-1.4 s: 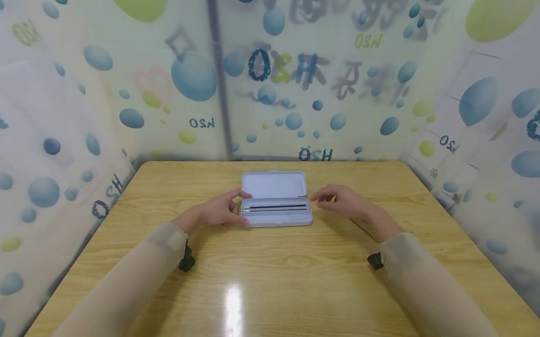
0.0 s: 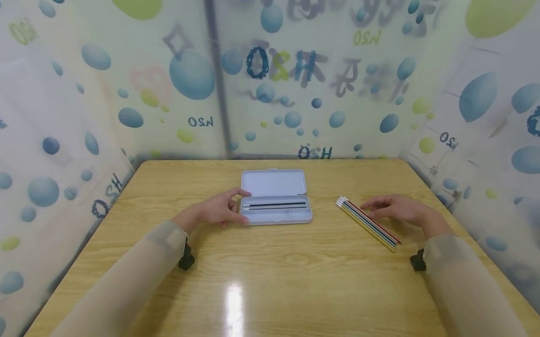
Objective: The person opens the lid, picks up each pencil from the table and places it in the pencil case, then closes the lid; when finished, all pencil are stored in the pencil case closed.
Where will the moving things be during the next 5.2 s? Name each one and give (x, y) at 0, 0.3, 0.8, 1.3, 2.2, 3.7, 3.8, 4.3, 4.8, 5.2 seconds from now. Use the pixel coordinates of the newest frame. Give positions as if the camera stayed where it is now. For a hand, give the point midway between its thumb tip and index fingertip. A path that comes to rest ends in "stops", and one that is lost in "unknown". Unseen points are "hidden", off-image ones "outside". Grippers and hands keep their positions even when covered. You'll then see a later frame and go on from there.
red striped pencil: (372, 221) (372, 221) (375, 216) (374, 217) (375, 207) (307, 196) (303, 197) (278, 202) (274, 204) (274, 206)
right hand: (360, 212) (360, 212) (361, 209) (361, 209) (363, 203) (302, 197) (299, 199) (279, 203) (268, 205) (273, 203)

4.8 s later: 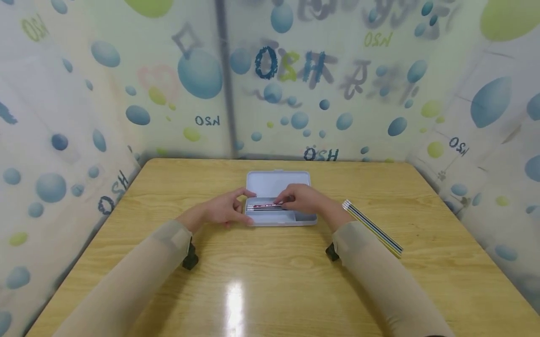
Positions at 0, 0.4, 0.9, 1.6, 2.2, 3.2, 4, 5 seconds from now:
yellow striped pencil: (375, 225) (375, 225) (375, 225) (375, 225) (375, 225) (376, 222) (374, 220) (360, 195)
right hand: (274, 206) (279, 204) (309, 202) (354, 209) (366, 215) (366, 213) (365, 213) (355, 197)

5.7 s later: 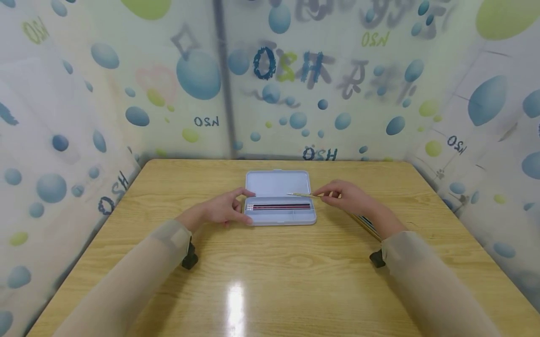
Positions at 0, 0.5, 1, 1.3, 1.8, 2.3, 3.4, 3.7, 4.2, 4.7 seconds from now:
yellow striped pencil: (317, 197) (293, 198) (282, 200) (280, 201) stops
right hand: (314, 197) (291, 200) (278, 201) (273, 201) (275, 202) (297, 203) (359, 214) stops

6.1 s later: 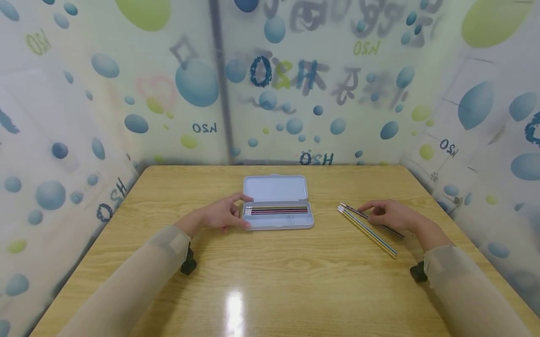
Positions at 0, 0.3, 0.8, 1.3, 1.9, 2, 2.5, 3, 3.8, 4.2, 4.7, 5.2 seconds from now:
black striped pencil: (372, 220) (372, 216) (355, 201) (330, 198) (308, 200) (303, 200) (285, 200) (277, 203) stops
right hand: (360, 216) (361, 213) (349, 204) (331, 202) (311, 202) (307, 201) (289, 200) (280, 204) (277, 205) (278, 205) (300, 205) (330, 212)

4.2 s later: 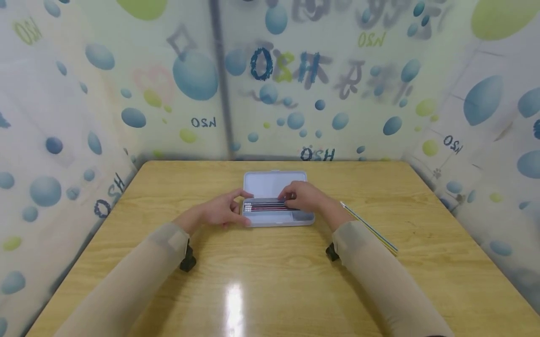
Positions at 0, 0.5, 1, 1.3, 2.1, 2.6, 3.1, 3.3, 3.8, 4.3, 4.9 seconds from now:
light blue striped pencil: (370, 227) (370, 227) (370, 227) (370, 227) (370, 226) (370, 225) (371, 219) (371, 219) (371, 218) (375, 209) (358, 197)
right hand: (279, 202) (301, 202) (332, 209) (351, 215) (360, 218) (360, 217) (361, 212) (361, 214) (363, 216) (369, 209) (354, 198)

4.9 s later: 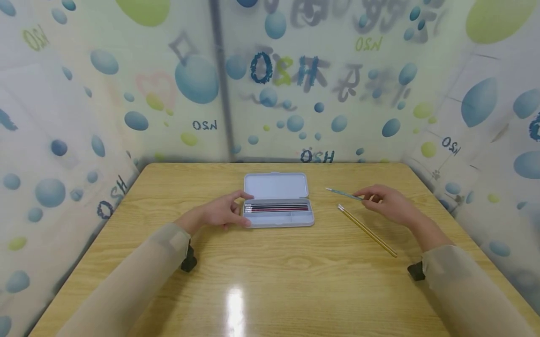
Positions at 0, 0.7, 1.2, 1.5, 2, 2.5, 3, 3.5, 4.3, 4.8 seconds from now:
light blue striped pencil: (357, 198) (320, 197) (293, 200) (280, 204) (276, 206) stops
right hand: (353, 199) (318, 199) (294, 202) (280, 206) (272, 207) (273, 206) (290, 204) (326, 206) (355, 219) (355, 220)

